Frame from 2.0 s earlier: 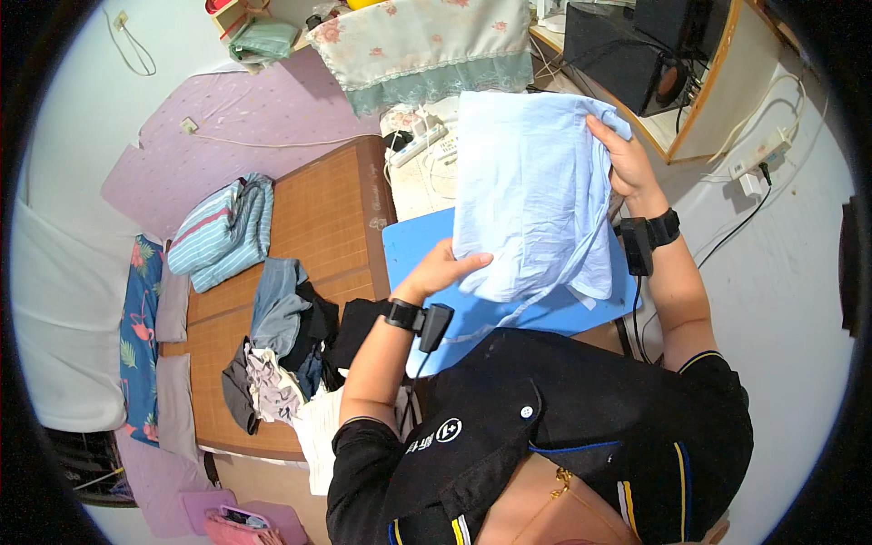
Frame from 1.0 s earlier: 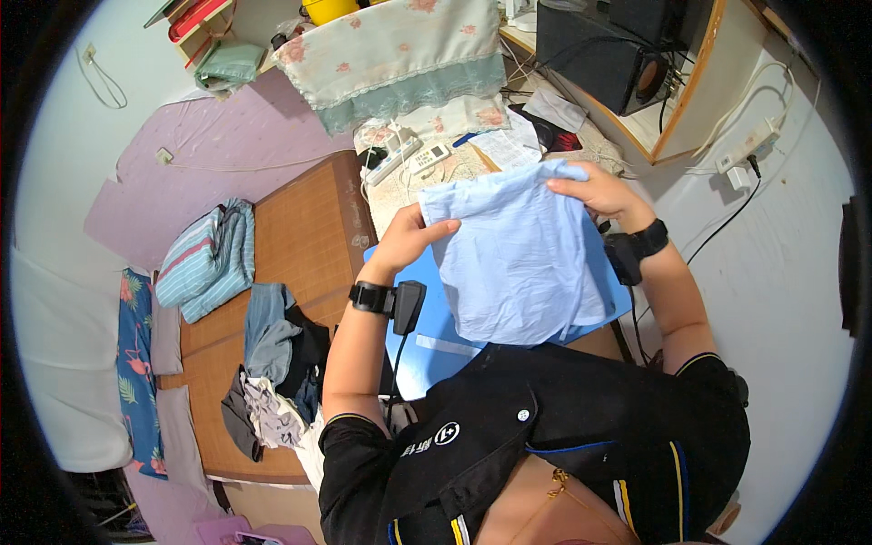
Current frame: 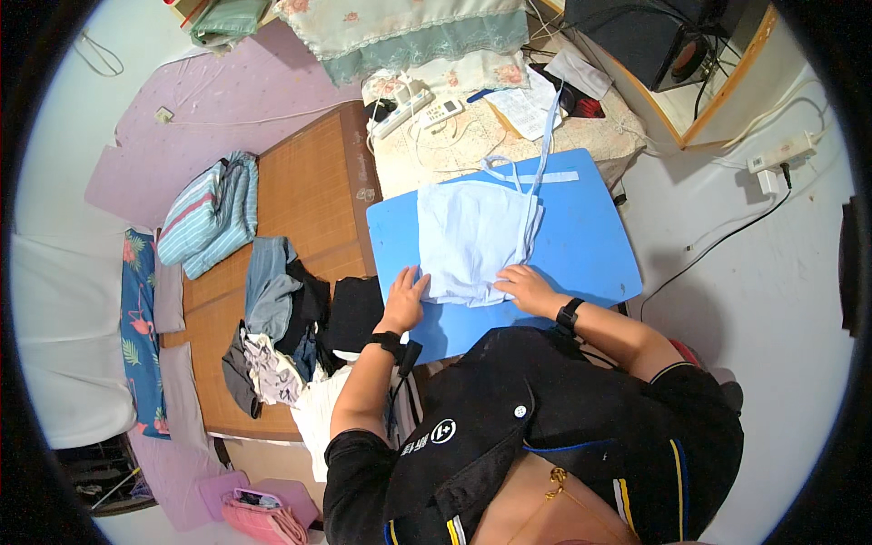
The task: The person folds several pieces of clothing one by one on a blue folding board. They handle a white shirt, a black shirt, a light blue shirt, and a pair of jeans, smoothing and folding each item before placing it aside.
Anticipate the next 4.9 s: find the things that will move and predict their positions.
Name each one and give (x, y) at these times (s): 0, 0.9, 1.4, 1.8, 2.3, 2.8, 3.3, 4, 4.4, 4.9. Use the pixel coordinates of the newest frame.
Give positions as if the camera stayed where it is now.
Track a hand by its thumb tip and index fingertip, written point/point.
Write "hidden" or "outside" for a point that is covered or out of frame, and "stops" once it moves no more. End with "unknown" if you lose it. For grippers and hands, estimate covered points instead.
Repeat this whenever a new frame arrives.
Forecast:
light blue garment with straps: (474, 241) (459, 248) (444, 251) (443, 244) (434, 239) (434, 257) (442, 251) (445, 251) (445, 252) (439, 242)
left hand: (416, 299)/(427, 277) (487, 301)/(464, 268) unknown
right hand: (513, 297)/(498, 287) (528, 269)/(521, 263) (567, 255)/(565, 250) (622, 199)/(626, 195) (531, 182)/(538, 179) (487, 258)/(487, 246) (531, 252)/(536, 247) (546, 251)/(546, 251) (544, 258)/(544, 260) (529, 255)/(531, 253)

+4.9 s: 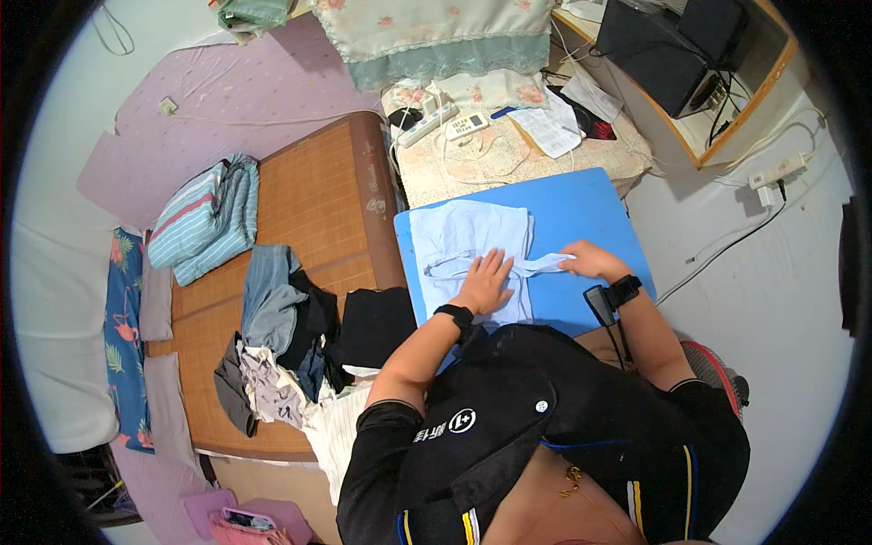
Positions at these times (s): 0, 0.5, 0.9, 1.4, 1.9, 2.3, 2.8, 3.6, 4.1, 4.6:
light blue garment with straps: (471, 252) (471, 268) (470, 262) (472, 262) (472, 262) (471, 264) (473, 265) (481, 288) (467, 287) (344, 310)
left hand: (508, 291)/(508, 256) (443, 265)/(443, 256) (423, 276)/(408, 264) (450, 305)/(450, 276) (433, 273)/(434, 267) (434, 278)/(420, 264) (436, 274)/(415, 280) (441, 322)/(420, 333) (439, 320)/(439, 326) (344, 351)/(349, 366)
right hand: (561, 265)/(560, 263) (462, 261)/(464, 257) (480, 260)/(480, 245) (502, 280)/(495, 267) (509, 273)/(511, 262) (510, 274)/(509, 256) (507, 296)/(501, 271) (512, 250)/(520, 229) (500, 266)/(497, 260) (372, 278)/(375, 271)

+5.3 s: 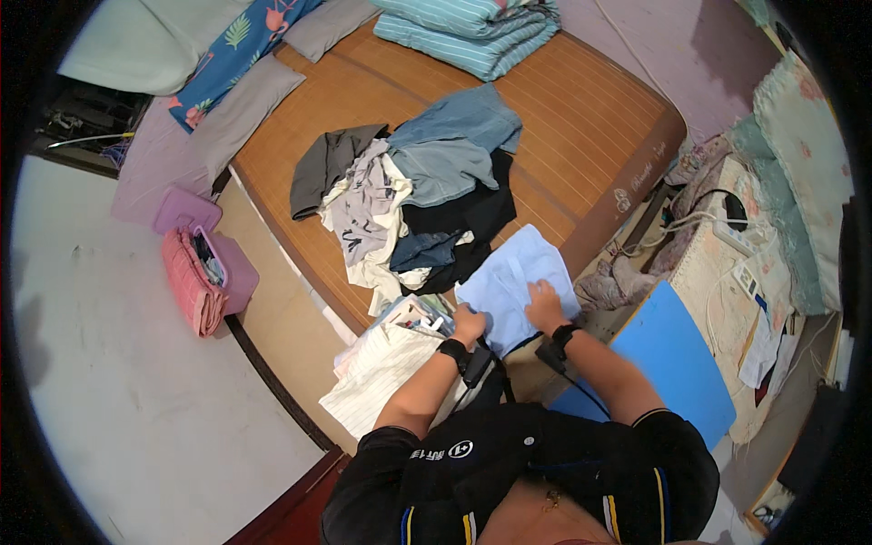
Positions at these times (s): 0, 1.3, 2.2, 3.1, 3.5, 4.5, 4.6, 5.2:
dark blue denim shorts: (424, 251) (389, 210) (644, 253) (665, 421) (663, 414) (688, 459) stops
left hand: (478, 313)/(468, 306) (432, 267)/(382, 256) (554, 235)/(559, 217) (637, 436)/(651, 398) (619, 438)/(610, 393) (664, 438)/(681, 432) (657, 443)/(673, 438) (679, 433)/(678, 422)
right hand: (532, 305)/(530, 286) (407, 223)/(398, 221) (706, 363)/(759, 264) (673, 443)/(676, 437) (637, 448)/(658, 434) (727, 476)/(719, 466) (725, 477)/(716, 468) (698, 479)/(717, 461)

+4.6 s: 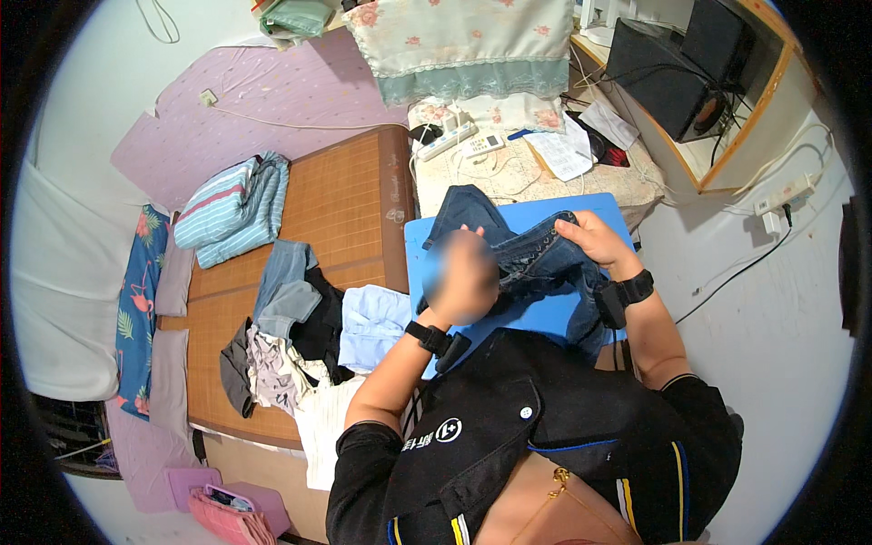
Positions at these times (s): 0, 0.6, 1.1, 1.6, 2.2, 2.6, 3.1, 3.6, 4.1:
dark blue denim shorts: (520, 262) (514, 262) (498, 270) (489, 268) (460, 240) (315, 230) (317, 278) (377, 245) (498, 276)
left hand: (492, 288)/(491, 271) (489, 264)/(475, 262) (478, 285)/(475, 275) (461, 241)/(469, 234) (405, 202)/(409, 180) (241, 205)/(233, 180) (246, 247)/(258, 248) (325, 204)/(309, 169) (407, 283)/(395, 278)
right hand: (554, 221)/(544, 231) (541, 256)/(542, 229) (539, 258)/(532, 242) (536, 290)/(519, 271) (489, 259)/(493, 234) (393, 183)/(375, 149) (334, 213)/(324, 198) (432, 204)/(418, 192) (601, 291)/(596, 295)

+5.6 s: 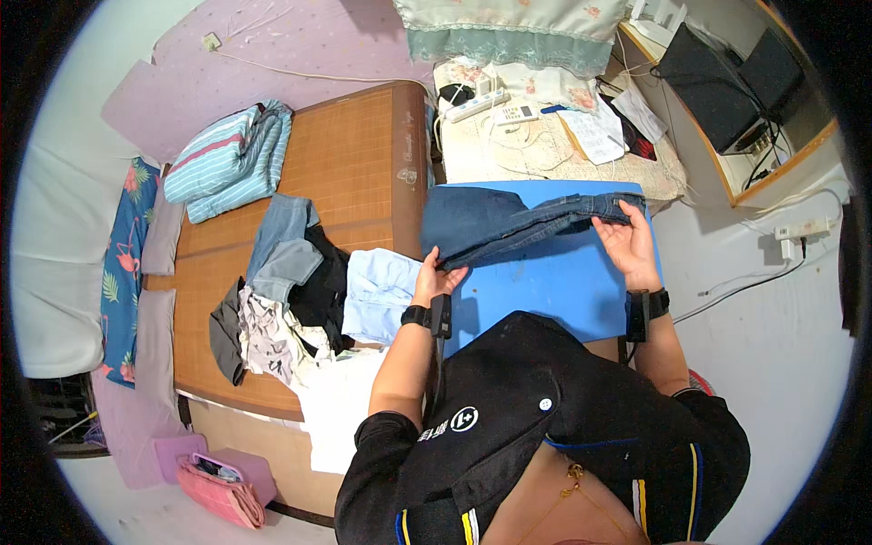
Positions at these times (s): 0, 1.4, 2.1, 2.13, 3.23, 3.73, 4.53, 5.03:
dark blue denim shorts: (515, 225) (528, 252) (527, 245) (529, 246) (532, 249) (538, 253) (527, 264) (529, 268)
left hand: (435, 246)/(450, 253) (421, 294)/(417, 300) (562, 269)/(557, 238) (564, 274)/(560, 241) (528, 265)/(525, 266) (510, 277)/(502, 267) (444, 290)/(438, 281) (470, 236)/(467, 226)
right hand: (624, 203)/(615, 201) (627, 277)/(626, 285) (630, 275)/(627, 273) (632, 276)/(630, 273) (561, 282)/(564, 264) (562, 293)/(568, 269) (562, 264)/(574, 236) (561, 222)/(562, 207)

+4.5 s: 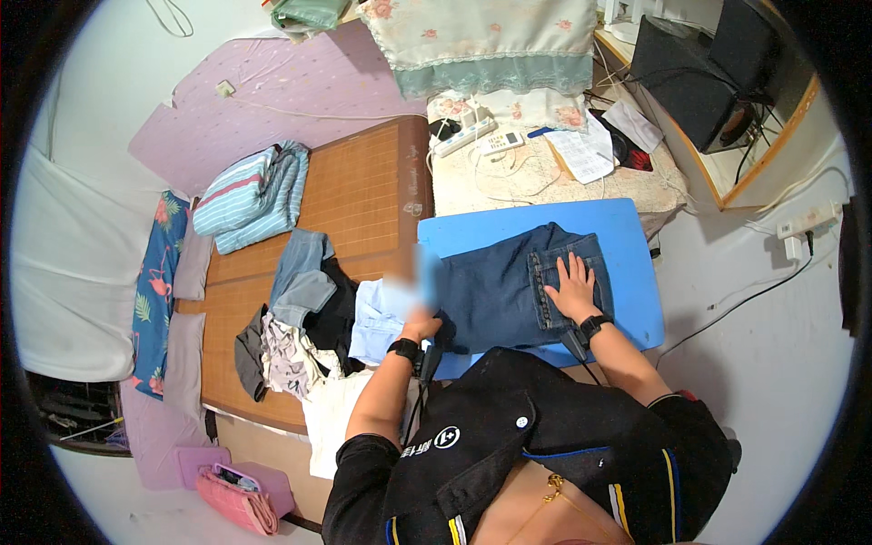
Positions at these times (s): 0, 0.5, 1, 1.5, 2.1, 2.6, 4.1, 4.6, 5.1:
dark blue denim shorts: (515, 289) (515, 293) (516, 297) (512, 298) (512, 296) (512, 293) (564, 291) (545, 287) (535, 287)
left hand: (436, 315)/(431, 307) (456, 264)/(454, 255) (474, 297)/(464, 286) (462, 292)/(457, 276) (444, 268)/(431, 269) (445, 274)/(429, 275) (548, 323)/(550, 286) (499, 317)/(508, 274) (537, 336)/(527, 291)
right hand: (549, 287)/(561, 259) (548, 245)/(548, 230) (547, 255)/(542, 247) (532, 248)/(541, 243) (532, 251)/(538, 229) (533, 274)/(542, 247) (601, 327)/(618, 308) (559, 341)/(566, 327) (545, 272)/(548, 247)

